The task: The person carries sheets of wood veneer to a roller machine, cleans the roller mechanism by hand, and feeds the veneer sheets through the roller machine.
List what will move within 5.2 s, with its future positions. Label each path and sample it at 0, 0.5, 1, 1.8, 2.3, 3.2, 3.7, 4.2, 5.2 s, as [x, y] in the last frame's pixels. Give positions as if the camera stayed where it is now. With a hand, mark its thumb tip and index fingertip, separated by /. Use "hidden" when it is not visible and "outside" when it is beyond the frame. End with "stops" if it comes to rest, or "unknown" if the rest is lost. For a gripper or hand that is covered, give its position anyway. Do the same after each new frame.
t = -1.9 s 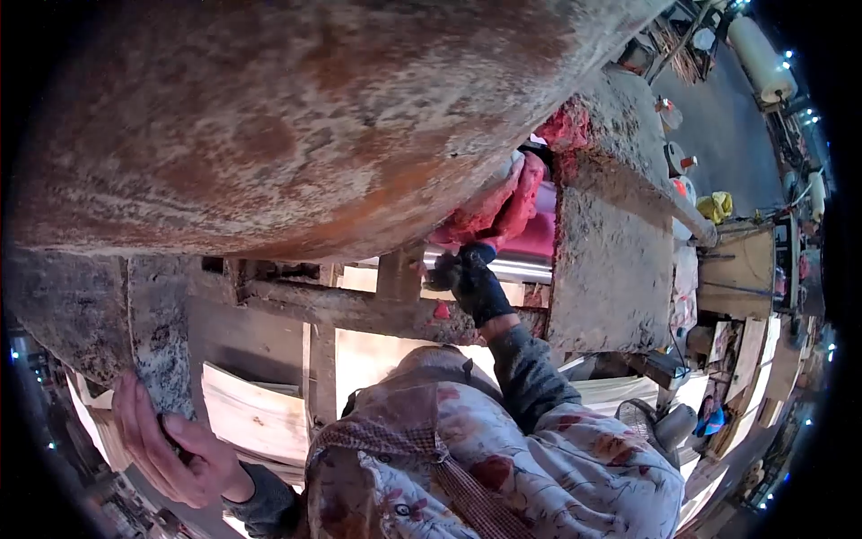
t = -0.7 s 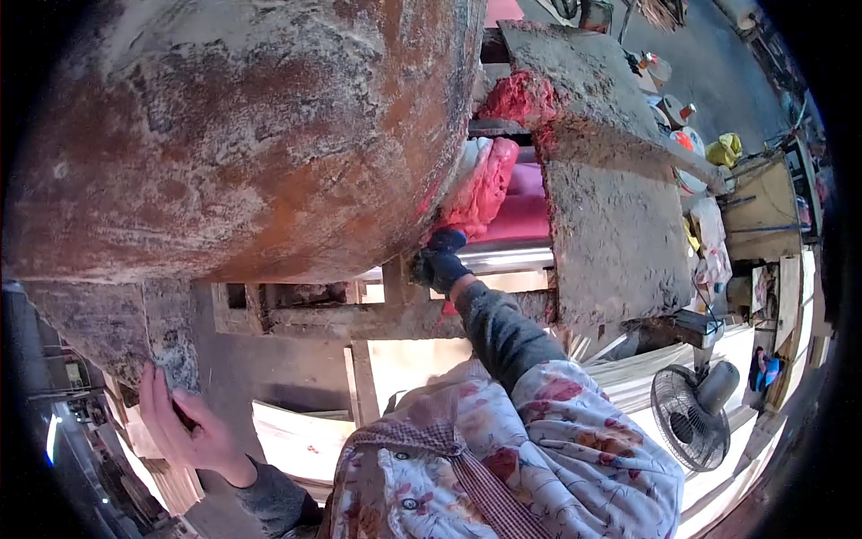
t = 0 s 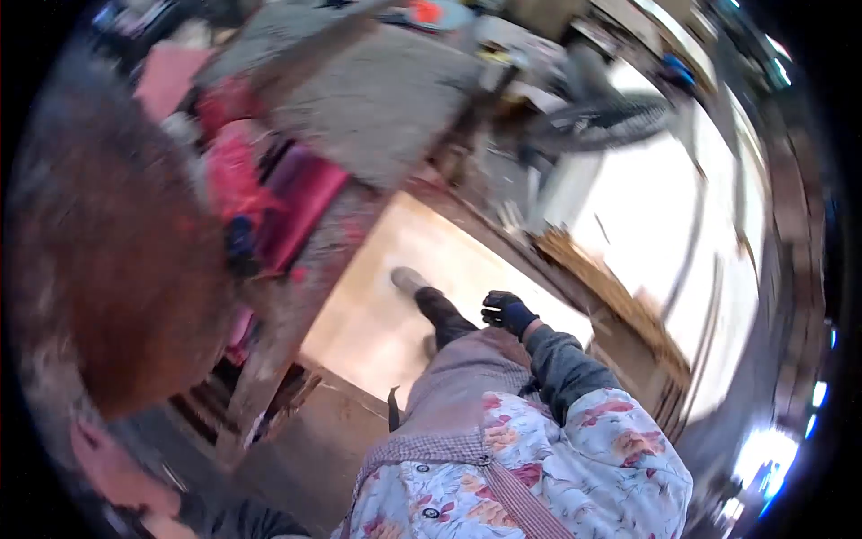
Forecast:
pale wood veneer sheet: [404, 303] [404, 303] [404, 303] [404, 303] [404, 303] [404, 303] [404, 303] [404, 303] [524, 396]
left hand: [80, 421]/[72, 420] [111, 406]/[101, 408] [585, 278]/[588, 262] [597, 239]/[599, 227] [594, 239]/[595, 225] [596, 240]/[597, 226] [565, 307]/[559, 300] [552, 358]/[546, 357] [495, 448]/[489, 449]
right hand: [490, 299]/[488, 298] [565, 395]/[563, 395] [594, 402]/[592, 404] [632, 286]/[640, 282] unknown

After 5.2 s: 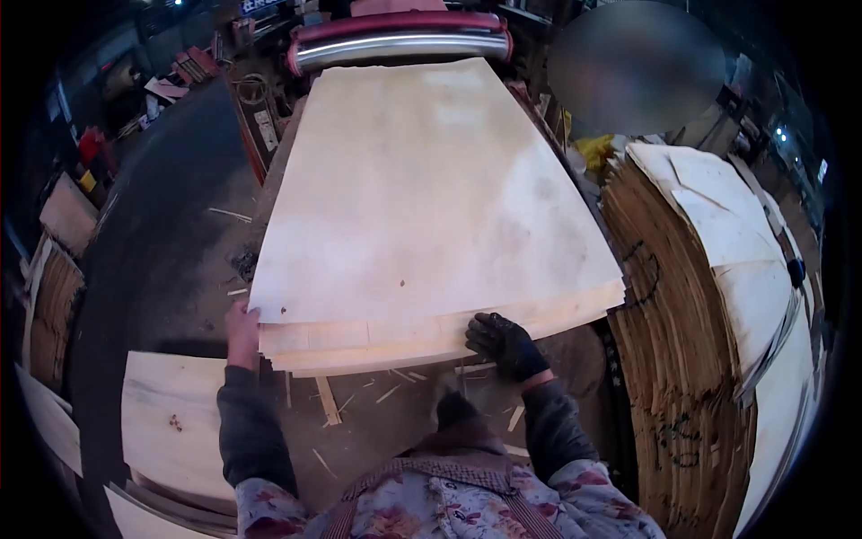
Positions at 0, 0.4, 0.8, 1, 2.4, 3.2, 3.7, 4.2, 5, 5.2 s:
pale wood veneer sheet: [420, 182] [418, 141] [407, 106] [388, 91] hidden hidden hidden hidden hidden hidden
pale wood veneer sheet: hidden [395, 314] [395, 314] [395, 314] [384, 84] [343, 47] hidden hidden hidden hidden
pale wood veneer sheet: hidden hidden hidden hidden [385, 253] [358, 163] [394, 124] [383, 78] [383, 78] hidden
knotted wood veneer sheet: hidden hidden hidden hidden hidden hidden [369, 288] [369, 288] [386, 154] [401, 134]
left hand: [260, 310]/[255, 302] [215, 255]/[210, 241] [280, 264]/[265, 249] [295, 281]/[277, 263] [288, 285]/[271, 265] [236, 243]/[242, 217] [265, 274]/[252, 263] [285, 296]/[268, 277] [257, 247]/[260, 233] [281, 279]/[268, 265]
right hand: [497, 315]/[477, 316] [495, 270]/[474, 291] [450, 171]/[442, 178] [425, 159]/[416, 162] [407, 170]/[399, 177] [419, 328]/[403, 341] [418, 231]/[414, 238] [388, 213]/[376, 214] [419, 283]/[407, 296] [420, 250]/[408, 260]

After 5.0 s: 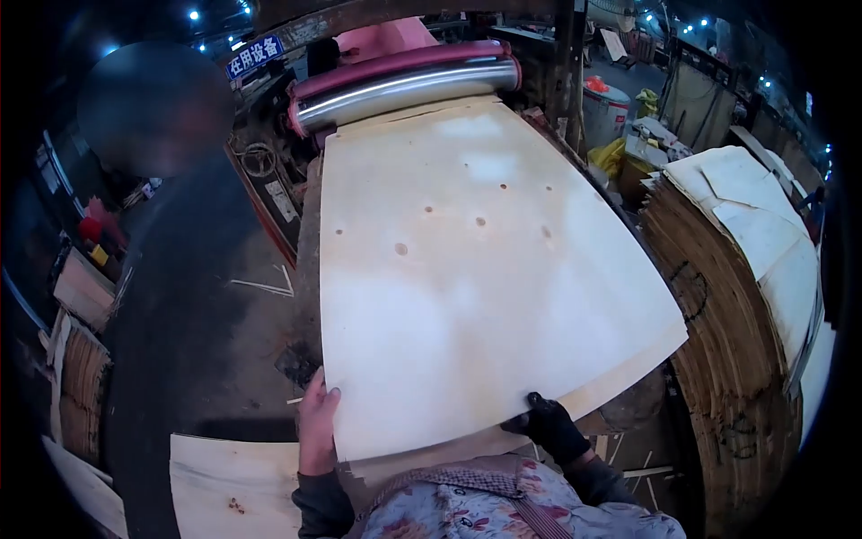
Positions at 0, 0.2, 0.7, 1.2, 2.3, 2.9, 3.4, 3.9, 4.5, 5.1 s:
knotted wood veneer sheet: [471, 263] [469, 222] [441, 165] [441, 165] hidden hidden hidden hidden hidden hidden
knotted wood veneer sheet: hidden [473, 409] [473, 409] [469, 289] [449, 156] [449, 156] hidden hidden hidden hidden
knotted wood veneer sheet: hidden hidden hidden hidden [486, 289] [447, 294] [474, 215] [452, 160] [452, 160] hidden
knotted wood veneer sheet: hidden hidden hidden hidden hidden hidden [479, 397] [487, 292] [472, 294] [470, 184]
left hand: [338, 392]/[333, 369] [362, 403]/[340, 387] [379, 417]/[357, 398] [356, 425]/[352, 392] [355, 418]/[345, 402] [321, 407]/[302, 369] [364, 414]/[342, 396] [362, 417]/[352, 394] [339, 403]/[313, 362] [379, 408]/[352, 390]
right hand: [529, 398]/[515, 409] [511, 349]/[499, 362] [482, 294]/[467, 291] [528, 439]/[508, 445] [474, 321]/[459, 317] [541, 430]/[525, 435] [513, 326]/[503, 329] [474, 326]/[456, 321] [549, 429]/[533, 445] [485, 271]/[470, 274]

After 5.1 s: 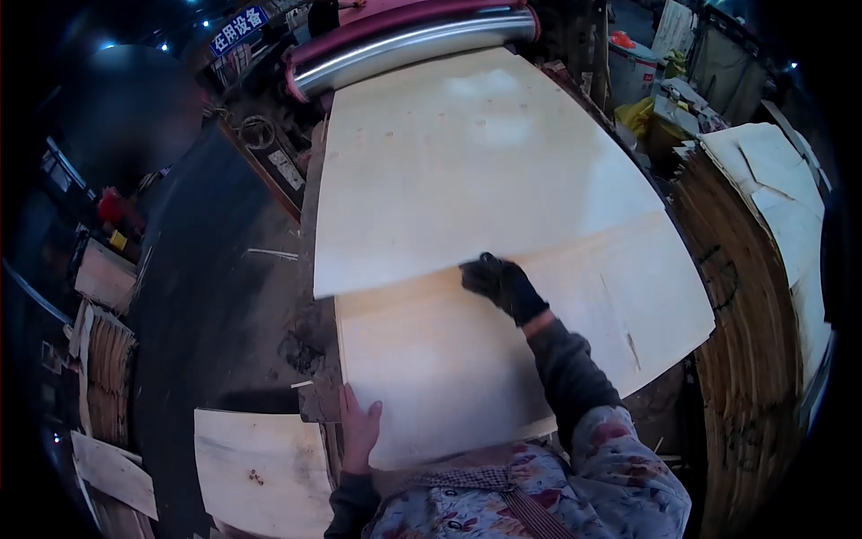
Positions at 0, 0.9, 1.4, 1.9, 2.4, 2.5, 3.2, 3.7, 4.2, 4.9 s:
knotted wood veneer sheet: [465, 162] [389, 94] hidden hidden hidden hidden hidden hidden hidden hidden
pale wood veneer sheet: [492, 350] [429, 323] [460, 194] [358, 97] [358, 97] [358, 97] hidden hidden hidden hidden
pale wood veneer sheet: hidden hidden [483, 387] [471, 294] [405, 304] [394, 316] [456, 174] [355, 120] [355, 120] hidden
knotted wood veneer sheet: hidden hidden hidden hidden hidden hidden [485, 356] [485, 285] [442, 314] [462, 163]
left hand: [374, 404]/[348, 384] [312, 410]/[301, 368] [361, 401]/[338, 381] [351, 409]/[341, 383] [310, 410]/[290, 367] [306, 407]/[286, 364] [369, 411]/[346, 392] [355, 420]/[349, 388] [309, 412]/[288, 368] [369, 411]/[344, 393]
right hand: [491, 260]/[474, 261] [552, 424]/[539, 428] [505, 306]/[489, 310] [483, 359]/[461, 353] [540, 436]/[527, 438] [528, 439]/[523, 434] [489, 245]/[482, 248] [490, 385]/[466, 379] [550, 427]/[538, 434] [491, 251]/[486, 255]

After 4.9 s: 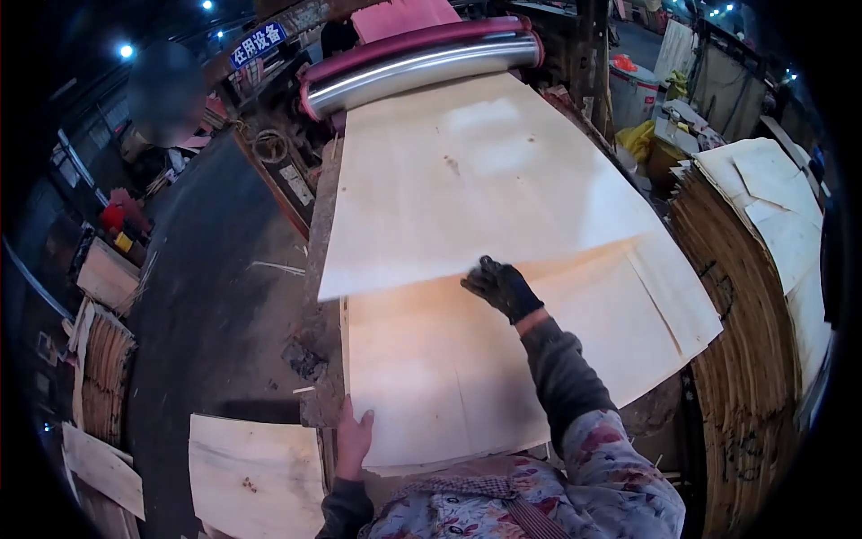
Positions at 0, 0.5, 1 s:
knotted wood veneer sheet: [465, 175] [367, 134] [367, 134]
pale wood veneer sheet: [492, 357] [482, 282] [465, 274]
left hand: [370, 413]/[347, 396] [364, 422]/[356, 390] [315, 417]/[316, 377]
right hand: [491, 263]/[487, 267] [485, 405]/[465, 404] [543, 430]/[526, 433]

